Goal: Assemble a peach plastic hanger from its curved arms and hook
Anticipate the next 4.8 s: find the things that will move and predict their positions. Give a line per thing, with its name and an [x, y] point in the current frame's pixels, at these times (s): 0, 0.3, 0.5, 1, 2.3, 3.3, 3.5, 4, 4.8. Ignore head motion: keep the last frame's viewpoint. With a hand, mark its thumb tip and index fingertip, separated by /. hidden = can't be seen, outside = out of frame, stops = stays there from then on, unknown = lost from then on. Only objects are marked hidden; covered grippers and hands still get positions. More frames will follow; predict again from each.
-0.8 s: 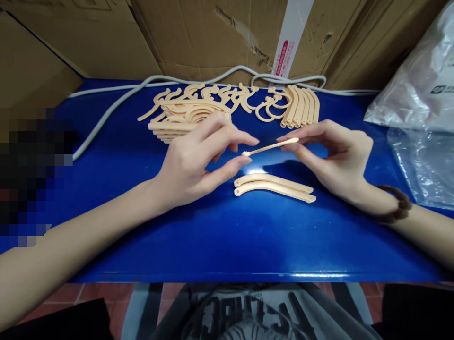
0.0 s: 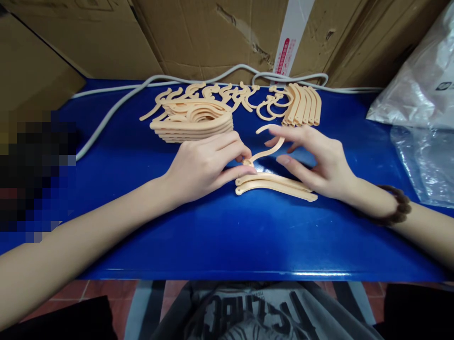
peach plastic hanger hook: [279, 143] [281, 141] [286, 146] [293, 126] [293, 130] [290, 132] stops
peach curved hanger arm: [277, 187] [277, 187] [277, 187] [277, 187] [261, 173] [240, 171] [241, 177] [238, 174] [238, 173]
left hand: [256, 168]/[246, 160] [256, 174]/[246, 166] [256, 174]/[244, 168] [259, 197]/[243, 180] [250, 149]/[249, 156] [257, 177]/[241, 164] [258, 181]/[247, 174] [251, 173]/[245, 172] [251, 175]/[229, 181]
right hand: [280, 159]/[264, 135] [277, 168]/[259, 159] [276, 168]/[265, 169] [288, 136]/[288, 147] [277, 150]/[281, 150] [275, 155]/[277, 156] [275, 157]/[276, 157] [274, 154]/[275, 157] [274, 152]/[276, 155]

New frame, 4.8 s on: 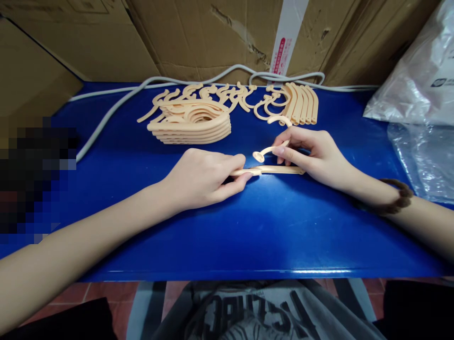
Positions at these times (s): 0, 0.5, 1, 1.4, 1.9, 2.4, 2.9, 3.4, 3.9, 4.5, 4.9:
peach plastic hanger hook: [286, 131] [283, 136] [283, 136] [282, 136] [282, 137] [282, 138] [283, 136] [292, 132] [294, 132] [297, 121] [297, 121]
peach curved hanger arm: [236, 173] [236, 174] [235, 174] [235, 174] [235, 175] [236, 175] [235, 175] [238, 165] [242, 152] [240, 161] [207, 141]
left hand: [249, 174]/[227, 180] [250, 175]/[227, 181] [250, 176]/[228, 181] [251, 176]/[227, 181] [250, 176]/[227, 182] [251, 176]/[228, 181] [251, 177]/[229, 181] [248, 164]/[237, 165] [245, 157]/[250, 141] [243, 165]/[254, 146] [244, 169]/[268, 158]
right hand: [272, 151]/[273, 154] [271, 154]/[271, 156] [269, 155]/[270, 157] [268, 155]/[271, 157] [269, 156]/[270, 158] [269, 157]/[270, 159] [270, 155]/[272, 158] [278, 147]/[284, 152] [275, 147]/[274, 152] [280, 138]/[282, 147] [280, 140]/[283, 148]

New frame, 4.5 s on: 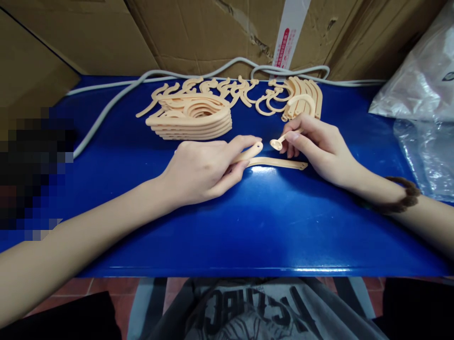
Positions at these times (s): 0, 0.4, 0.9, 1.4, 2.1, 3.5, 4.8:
peach plastic hanger hook: [302, 115] [301, 116] [298, 124] [303, 128] [301, 125] [294, 137] [295, 133]
peach curved hanger arm: [241, 157] [207, 135] [263, 139] [265, 144] [263, 149] [215, 162] [202, 161]
left hand: [244, 161]/[256, 142] [245, 165]/[271, 154] [258, 179]/[261, 181] [257, 176]/[272, 154] [252, 177]/[271, 174] [255, 172]/[243, 173] [255, 169]/[248, 164]
right hand: [283, 133]/[285, 142] [283, 135]/[285, 143] [279, 141]/[267, 141] [281, 140]/[272, 139] [280, 138]/[271, 140] [275, 161]/[277, 159] [274, 148]/[269, 145]

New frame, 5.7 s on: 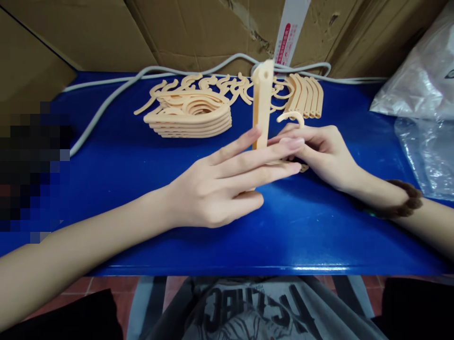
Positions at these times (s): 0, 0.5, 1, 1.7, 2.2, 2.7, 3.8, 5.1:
peach plastic hanger hook: [297, 123] [293, 132] [293, 131] [298, 126] [300, 126] [300, 128] [297, 125] [296, 128]
peach curved hanger arm: [260, 127] [271, 161] [267, 156] [244, 152] [244, 147] [239, 129] [238, 155] [226, 159]
left hand: [263, 186]/[291, 186] [261, 193]/[286, 205] [253, 188]/[274, 195] [249, 156]/[256, 132] [252, 154]/[250, 133] [243, 126]/[240, 123] [249, 160]/[241, 157] [252, 170]/[263, 152]
right hand: [280, 142]/[267, 153] [279, 132]/[273, 138] [279, 131]/[273, 137] [284, 129]/[280, 125] [282, 129]/[281, 125] [279, 135]/[282, 134] [281, 143]/[280, 127] [278, 157]/[276, 151]

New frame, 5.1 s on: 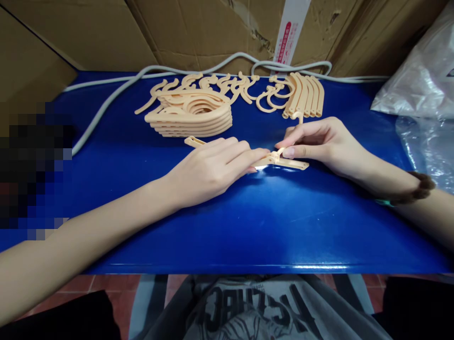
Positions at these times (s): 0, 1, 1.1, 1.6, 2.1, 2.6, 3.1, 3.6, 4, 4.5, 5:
peach plastic hanger hook: [297, 128] [299, 137] [299, 137] [290, 92] [260, 115] [255, 120] [259, 126] [265, 136] [267, 138] [264, 134] [266, 134]
peach curved hanger arm: [227, 159] [223, 159] [224, 159] [237, 153] [221, 176] [219, 176] [219, 177] [219, 182] stops
peach curved hanger arm: [277, 162] [277, 162] [277, 162] [274, 159] [273, 159] [282, 162] [282, 167] [285, 168] [292, 169] stops
left hand: [253, 170]/[264, 152] [248, 162]/[260, 148] [247, 162]/[262, 148] [244, 158]/[260, 139] [256, 158]/[246, 164] [252, 153]/[250, 156] [253, 151]/[260, 154] [257, 160]/[261, 162] [258, 166]/[260, 169] [257, 162]/[255, 164] [258, 161]/[256, 165]
right hand: [279, 157]/[277, 151] [278, 160]/[282, 158] [278, 161]/[282, 160] [284, 162]/[265, 140] [280, 158]/[256, 158] [269, 171]/[257, 159] [270, 172]/[258, 158] [269, 171]/[263, 159] [270, 175]/[266, 163] stops

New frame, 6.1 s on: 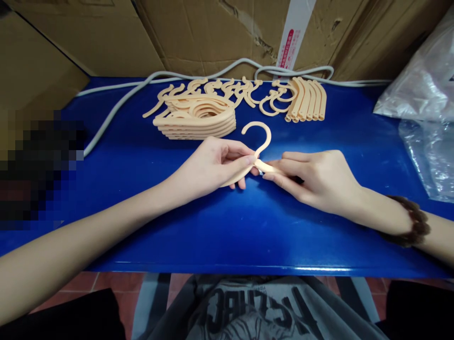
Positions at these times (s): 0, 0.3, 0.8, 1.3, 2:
peach plastic hanger hook: [265, 135] [273, 143] [268, 135] [270, 135] [276, 142]
peach curved hanger arm: [229, 179] [216, 170] [212, 162] [212, 164] [272, 170]
peach curved hanger arm: [290, 174] [291, 165] [291, 152] [278, 143] [282, 127]
left hand: [260, 160]/[261, 167] [255, 170]/[249, 168] [254, 167]/[247, 164] [259, 175]/[247, 169] [259, 173]/[260, 163]
right hand: [269, 172]/[269, 173] [270, 174]/[277, 169] [283, 170]/[280, 162] [275, 161]/[267, 146] [298, 146]/[286, 145]

